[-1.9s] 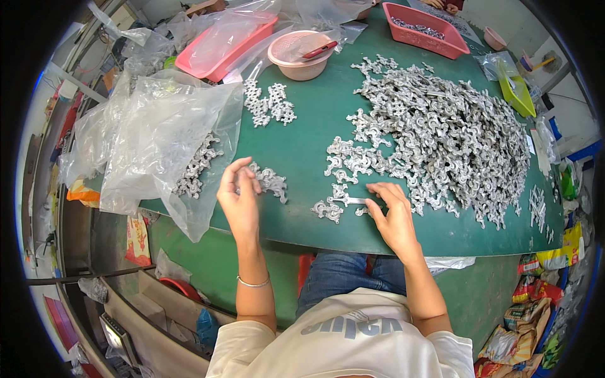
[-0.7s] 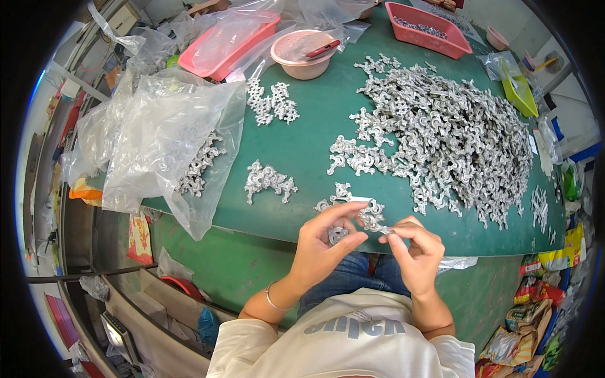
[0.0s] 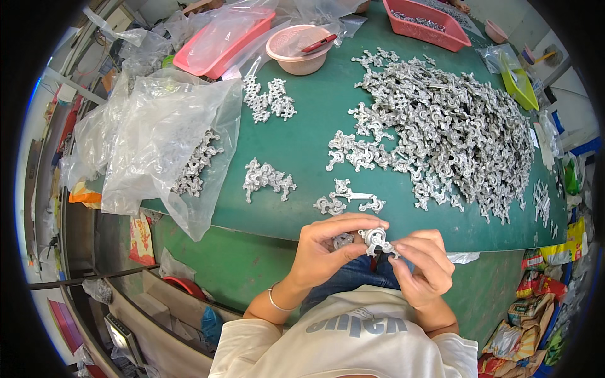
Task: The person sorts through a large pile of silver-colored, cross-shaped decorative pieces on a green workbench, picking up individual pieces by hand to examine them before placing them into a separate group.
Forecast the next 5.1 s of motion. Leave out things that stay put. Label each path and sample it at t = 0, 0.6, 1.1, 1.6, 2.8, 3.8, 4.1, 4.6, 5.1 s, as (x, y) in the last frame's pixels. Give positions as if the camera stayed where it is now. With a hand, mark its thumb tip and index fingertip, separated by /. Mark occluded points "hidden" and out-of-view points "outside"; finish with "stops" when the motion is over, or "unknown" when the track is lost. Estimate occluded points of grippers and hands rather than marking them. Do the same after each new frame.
silver cross-shaped piece: (376, 240) (370, 233) (262, 172) hidden hidden hidden hidden hidden hidden
silver cross-shaped piece: hidden hidden (379, 157) (377, 203) (259, 170) (266, 156) stops
silver cross-shaped piece: hidden hidden hidden hidden (396, 165) (382, 223) (377, 232) (345, 212) (252, 168)
small gray metal piece: (342, 241) (334, 235) (337, 231) (340, 227) (250, 198) (342, 235) (343, 240) (282, 211) (242, 190)
left hand: (370, 249)/(374, 224) (356, 235)/(364, 217) (256, 181)/(256, 164) (365, 221)/(362, 193) (256, 184)/(246, 171) (368, 231)/(369, 211) (368, 245)/(372, 221) (334, 220)/(330, 199) (252, 175)/(243, 164)
right hand: (389, 256)/(399, 245) (388, 246)/(394, 232) (382, 160)/(384, 157) (400, 203)/(394, 203) (395, 167)/(400, 162) (396, 235)/(401, 220) (398, 240)/(398, 236) (398, 220)/(400, 208) (387, 166)/(389, 155)

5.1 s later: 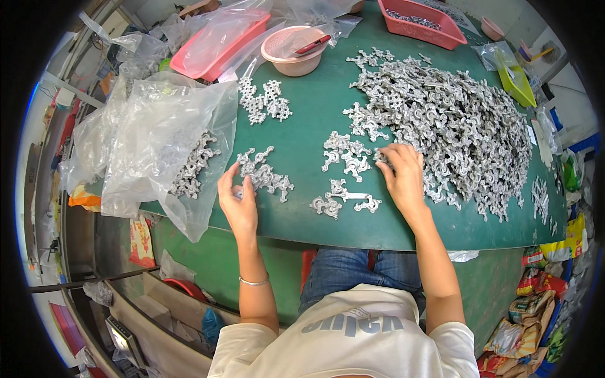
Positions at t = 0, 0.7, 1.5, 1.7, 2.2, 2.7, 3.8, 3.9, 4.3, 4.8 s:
silver cross-shaped piece: (381, 157) (380, 224) (386, 238) (388, 240) (412, 244) (427, 245) (253, 161) hidden hidden hidden
silver cross-shaped piece: hidden (390, 169) (390, 169) (390, 169) (390, 169) (390, 169) (388, 170) (393, 165) (381, 205) (385, 219)
small gray metal piece: (238, 192) (343, 226) hidden hidden hidden hidden hidden hidden (343, 218) (344, 226)
left hand: (248, 177)/(240, 166) (369, 225)/(378, 201) (373, 230)/(378, 221) (374, 233)/(380, 225) (399, 233)/(408, 228) (417, 233)/(428, 230) (255, 164)/(255, 158) (258, 166)/(257, 157) (368, 214)/(371, 192) (372, 226)/(377, 205)
right hand: (382, 165)/(384, 155) (398, 207)/(368, 217) (401, 226)/(381, 245) (404, 229)/(383, 247) (433, 253)/(398, 259) (440, 259)/(421, 266) (402, 171)/(400, 158) (405, 169)/(406, 164) (392, 217)/(394, 210) (394, 232)/(396, 223)

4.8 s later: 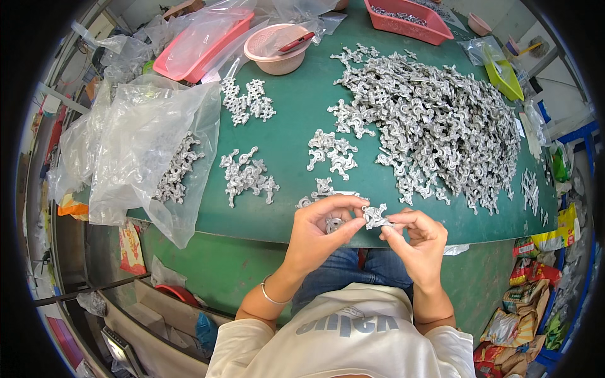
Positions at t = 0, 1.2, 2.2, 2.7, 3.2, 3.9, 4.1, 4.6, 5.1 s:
silver cross-shaped piece: (374, 216) (381, 240) (379, 238) (373, 235) (234, 161) hidden hidden hidden hidden
silver cross-shaped piece: hidden hidden hidden hidden (354, 157) (360, 166) (363, 189) (372, 221) (373, 231)
small gray metal piece: (333, 225) (337, 233) (338, 233) (329, 231) (326, 228) (322, 225) (321, 224) (333, 237) (337, 251)
left hand: (361, 225)/(365, 202) (364, 233)/(367, 231) (365, 235)/(372, 225) (352, 227)/(359, 217) (231, 164)/(232, 156) (313, 199)/(312, 185) (345, 216)/(342, 193) (360, 231)/(363, 216) (350, 225)/(361, 231)
right hand: (384, 229)/(386, 220) (400, 245)/(399, 238) (392, 254)/(397, 245) (384, 250)/(395, 239) (360, 165)/(358, 151) (363, 174)/(367, 168) (370, 191)/(367, 189) (389, 222)/(391, 203) (388, 240)/(393, 225)

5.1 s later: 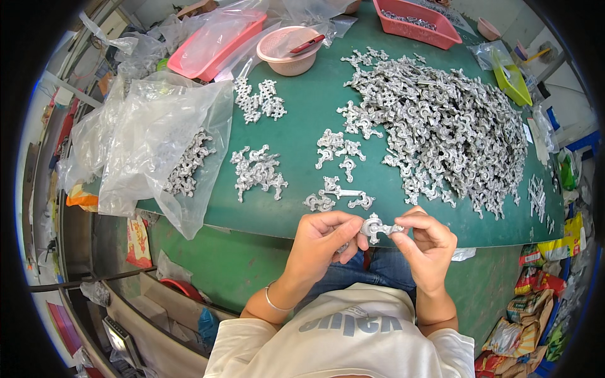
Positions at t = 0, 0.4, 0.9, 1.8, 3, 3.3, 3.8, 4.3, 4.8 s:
silver cross-shaped piece: (376, 228) (371, 224) (340, 204) hidden hidden hidden hidden hidden hidden
silver cross-shaped piece: (354, 148) (354, 148) (354, 148) (360, 195) (245, 162) hidden hidden hidden hidden
silver cross-shaped piece: hidden hidden hidden (363, 161) (363, 161) (363, 161) (368, 160) (357, 209) (363, 221)
small gray metal piece: (340, 246) hidden hidden (324, 214) hidden hidden (312, 220) (320, 226) (322, 234)
left hand: (354, 221)/(365, 227) (352, 220)/(363, 216) (320, 202)/(322, 189) (346, 205)/(346, 183) (247, 171)/(242, 161) (259, 183)/(254, 173) (327, 209)/(328, 194) (342, 218)/(342, 193) (343, 224)/(348, 211)
right hand: (391, 237)/(397, 222) (388, 232)/(392, 226) (384, 212)/(384, 200) (375, 203)/(375, 193) (377, 172)/(377, 157) (379, 170)/(382, 166) (375, 167)/(379, 162) (372, 217)/(365, 212) (375, 227)/(371, 211)

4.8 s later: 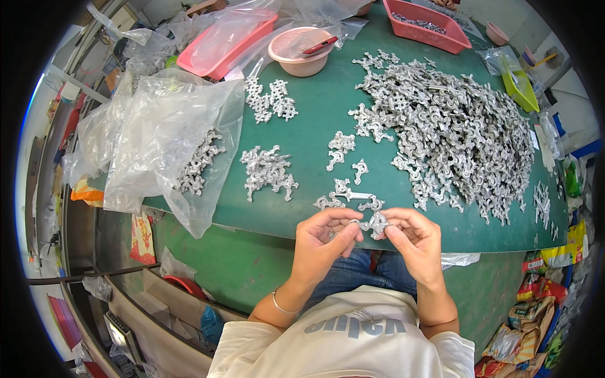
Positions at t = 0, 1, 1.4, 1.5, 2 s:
silver cross-shaped piece: (375, 225) (379, 232) (382, 240) (383, 240) (389, 247)
small gray metal piece: (333, 236) (343, 255) (344, 258) (344, 259) (344, 263)
left hand: (354, 227)/(359, 214) (356, 229)/(361, 239) (361, 245)/(364, 248) (362, 249)/(365, 250) (370, 267)/(371, 261)
right hand: (386, 231)/(382, 215) (397, 221)/(389, 232) (399, 221)/(390, 236) (399, 220)/(391, 237) (400, 222)/(398, 244)

